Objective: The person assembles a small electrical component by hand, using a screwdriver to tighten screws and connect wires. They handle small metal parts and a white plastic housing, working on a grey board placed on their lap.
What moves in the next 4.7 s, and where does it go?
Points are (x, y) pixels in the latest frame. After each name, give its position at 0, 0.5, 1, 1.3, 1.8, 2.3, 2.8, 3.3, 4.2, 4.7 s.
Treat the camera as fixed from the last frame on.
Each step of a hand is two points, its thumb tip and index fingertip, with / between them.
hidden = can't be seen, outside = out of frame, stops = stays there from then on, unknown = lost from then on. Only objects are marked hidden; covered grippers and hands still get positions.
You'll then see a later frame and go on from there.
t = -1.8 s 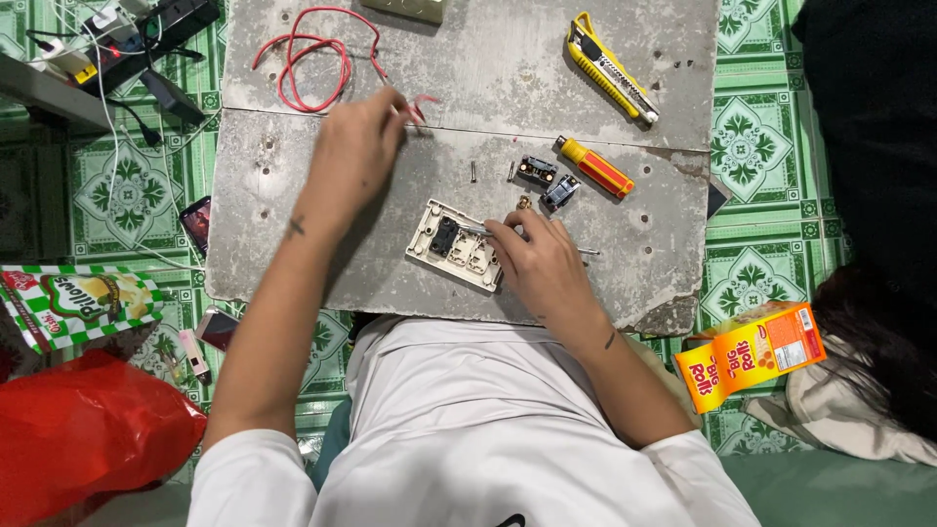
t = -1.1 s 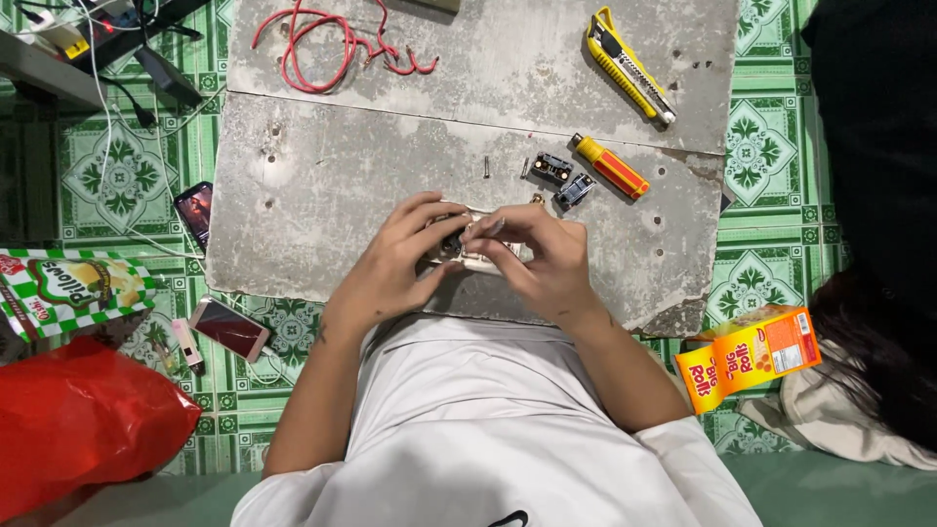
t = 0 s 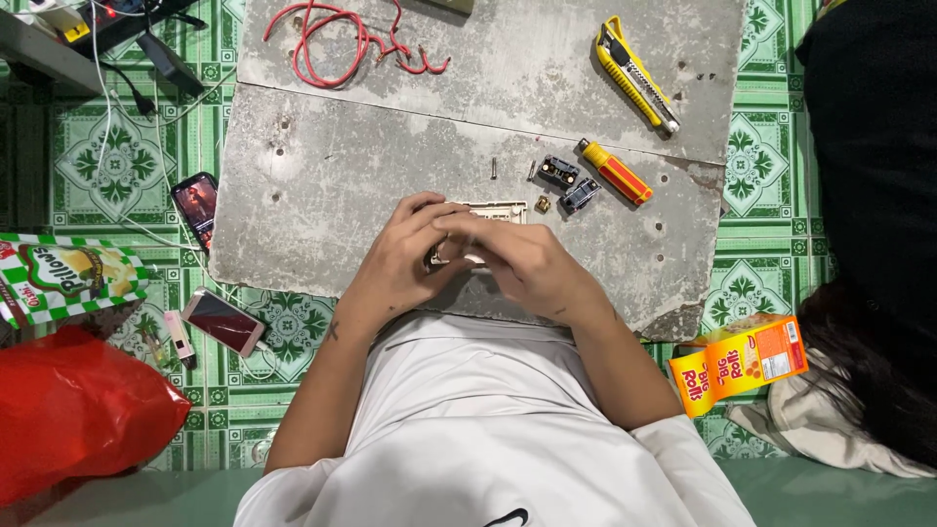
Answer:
metal screwdriver shaft: (485, 235) (483, 242) (482, 249) (485, 251) (484, 250) (483, 249) (484, 253) (490, 253) (501, 249) (511, 242)
left hand: (468, 263)/(474, 223) (461, 268)/(474, 226) (463, 268)/(468, 231) (465, 267)/(471, 222) (455, 267)/(471, 227) (458, 267)/(472, 225) (468, 270)/(474, 227) (460, 265)/(471, 230) (456, 269)/(470, 236) (458, 272)/(466, 245)
right hand: (473, 243)/(446, 231) (457, 270)/(458, 263) (473, 255)/(458, 257) (460, 270)/(469, 269) (473, 268)/(458, 256) (467, 261)/(462, 253) (463, 266)/(469, 262) (487, 271)/(479, 270) (498, 261)/(487, 263) (496, 256)/(493, 257)

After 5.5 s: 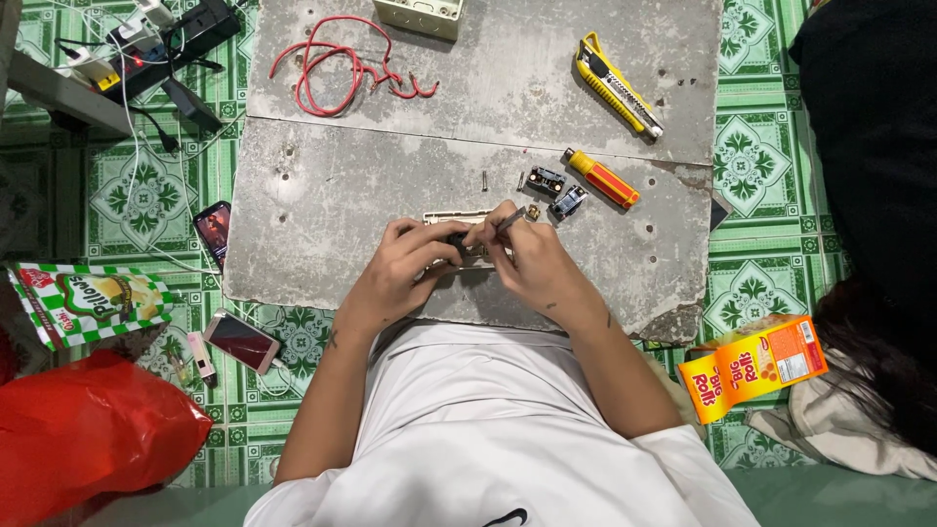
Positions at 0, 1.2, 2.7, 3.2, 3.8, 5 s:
grey board: (474, 158) (474, 158) (485, 108) (469, 4) outside outside
white plastic switch plate: (468, 240) outside stops
metal screwdriver shaft: (502, 225) (498, 220) (556, 292) (551, 194) (541, 93) (527, 64)
black switch module: (455, 243) (421, 166) outside stops
left hand: (454, 264)/(457, 262) (416, 131)/(429, 158) (341, 224)/(349, 214) (369, 151)/(377, 150) (352, 33)/(361, 37) (403, 69)/(366, 2)
right hand: (488, 241)/(488, 242) (494, 227)/(483, 224) (526, 301)/(537, 271) (522, 203)/(533, 174) (512, 99)/(514, 75) (527, 76)/(499, 33)

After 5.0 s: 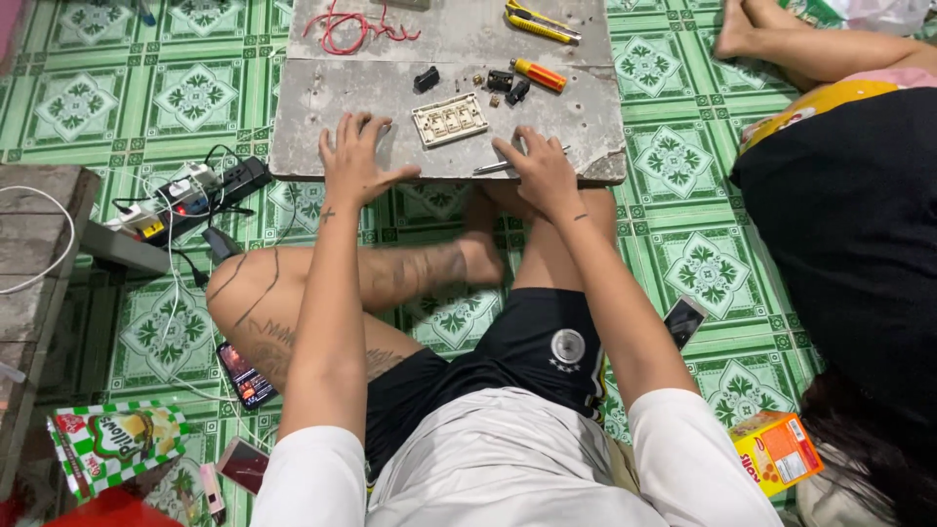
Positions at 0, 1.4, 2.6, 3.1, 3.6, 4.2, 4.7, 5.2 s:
metal screwdriver shaft: (520, 160) (525, 129) (518, 116) (517, 121) (517, 124) (510, 127) (522, 110) (526, 104)
left hand: (418, 171)/(388, 123) (473, 126)/(476, 120) (492, 98)/(485, 102) (490, 88)/(488, 98) (485, 99)/(490, 100) (484, 104)/(493, 104) (488, 91)/(494, 84) (485, 103)/(489, 97)
right hand: (521, 168)/(495, 139) (514, 128)/(516, 106) (508, 116)/(504, 100) (511, 118)/(507, 103) (518, 125)/(510, 103) (518, 119)/(502, 103) (518, 106)/(509, 93) (524, 104)/(512, 88)

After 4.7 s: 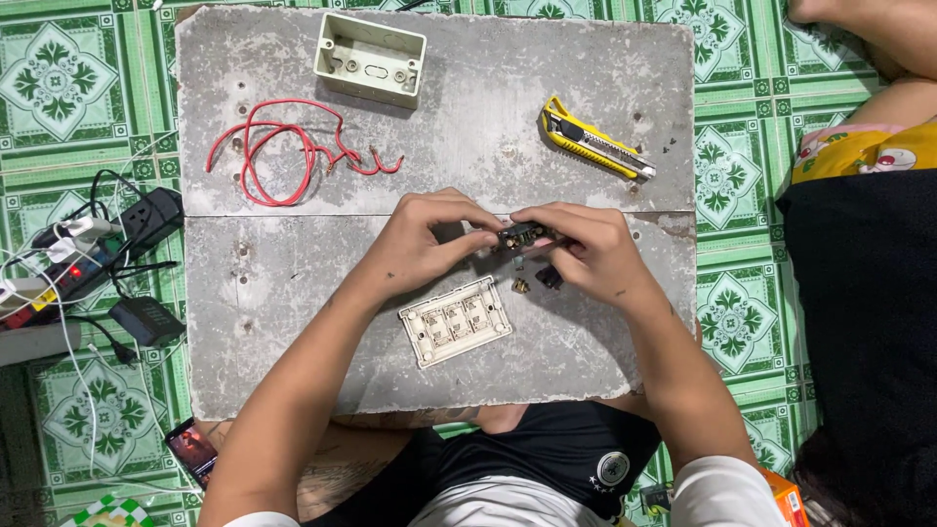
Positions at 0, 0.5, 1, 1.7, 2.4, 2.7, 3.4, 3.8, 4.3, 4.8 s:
metal screwdriver shaft: (539, 250) (544, 247) (560, 282) (551, 269) (535, 264) (529, 272) (665, 246) (629, 253) (622, 263) (621, 236)
black and grey switch module: (549, 277) (549, 277) (554, 269) (519, 260) (515, 238) (509, 235) (500, 232) (509, 251) stops
left hand: (491, 241)/(501, 234) (485, 242)/(491, 236) (477, 227)/(479, 222) (502, 268)/(511, 253) (497, 237)/(499, 234) (491, 228)/(492, 226) (484, 213)/(505, 203) (491, 227)/(513, 223) (497, 238)/(516, 229) (496, 241)/(513, 230)
right hand: (533, 239)/(520, 219) (542, 241)/(525, 218) (563, 281)/(550, 249) (532, 275)/(531, 261) (521, 246)/(520, 238) (513, 246)/(516, 238) (644, 253)/(622, 248) (601, 259)/(608, 249) (576, 273)/(594, 262) (595, 238)/(656, 235)

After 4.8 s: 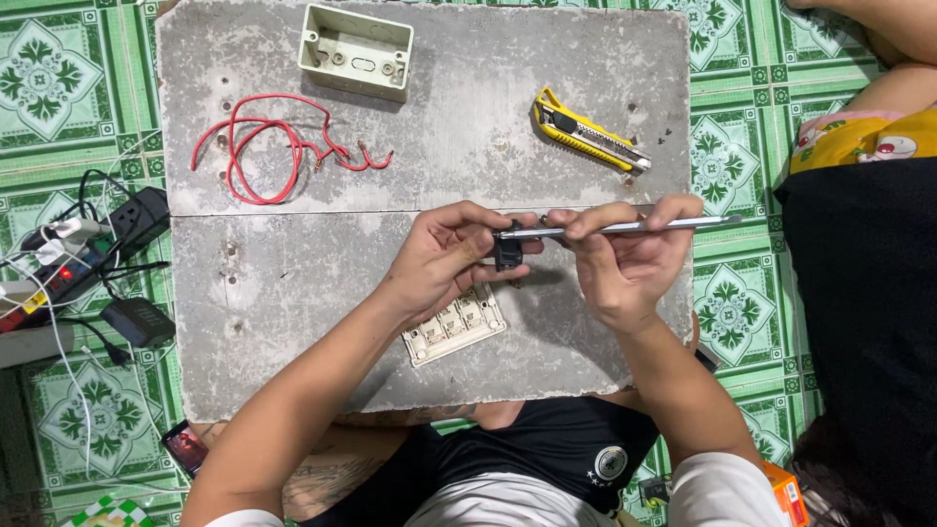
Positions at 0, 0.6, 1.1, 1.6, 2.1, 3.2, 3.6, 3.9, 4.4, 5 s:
metal screwdriver shaft: (618, 227) (624, 223) (623, 227) (612, 218) (608, 211) (595, 209) (616, 190) (612, 185) (602, 190) (592, 194)
black and grey switch module: (508, 249) (515, 253) (515, 253) (509, 256) (506, 254) (495, 243) (482, 227) (463, 207) (459, 211) (452, 197)
left hand: (491, 233)/(508, 221) (500, 241)/(512, 229) (500, 240)/(510, 228) (493, 243)/(497, 234) (492, 244)/(493, 235) (479, 224)/(485, 218) (484, 216)/(491, 207) (480, 232)/(491, 225) (486, 235)/(484, 221) (473, 199)/(472, 184)
right hand: (591, 229)/(653, 226) (611, 228)/(669, 174) (639, 232)/(667, 227) (631, 219)/(671, 204) (625, 212)/(670, 197) (611, 201)/(658, 156) (642, 180)/(682, 156) (632, 170)/(665, 148) (616, 174)/(642, 163) (600, 176)/(615, 170)

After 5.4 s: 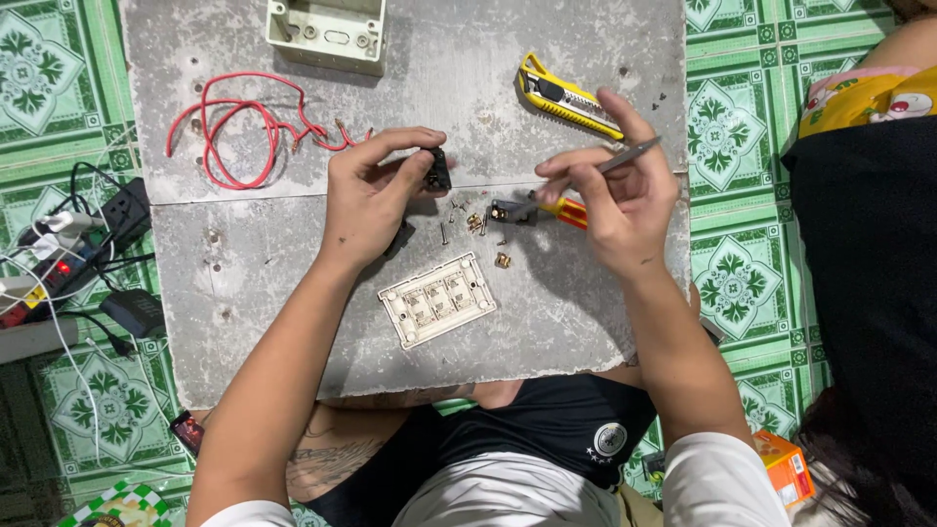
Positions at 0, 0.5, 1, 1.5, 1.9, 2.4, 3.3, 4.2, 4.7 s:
metal screwdriver shaft: (597, 168) (547, 198) (550, 211) (557, 216) (559, 214) (564, 210) (568, 203) (577, 218) (561, 218)
black and grey switch module: (436, 170) (446, 177) (454, 185) (448, 193) (453, 202) (466, 210) (455, 193) (440, 171) (432, 167)
left hand: (432, 159)/(438, 142) (447, 196)/(433, 152) (462, 207)/(459, 147) (464, 209)/(453, 168) (468, 214)/(455, 192) (477, 209)/(478, 204) (443, 201)/(468, 178) (445, 187)/(444, 161) (442, 172)/(441, 148)
right hand: (570, 159)/(604, 91) (522, 205)/(511, 188) (518, 212)/(502, 199) (517, 213)/(503, 199) (518, 208)/(505, 197) (508, 209)/(501, 191) (529, 189)/(519, 187) (520, 233)/(519, 203) (509, 219)/(509, 195)

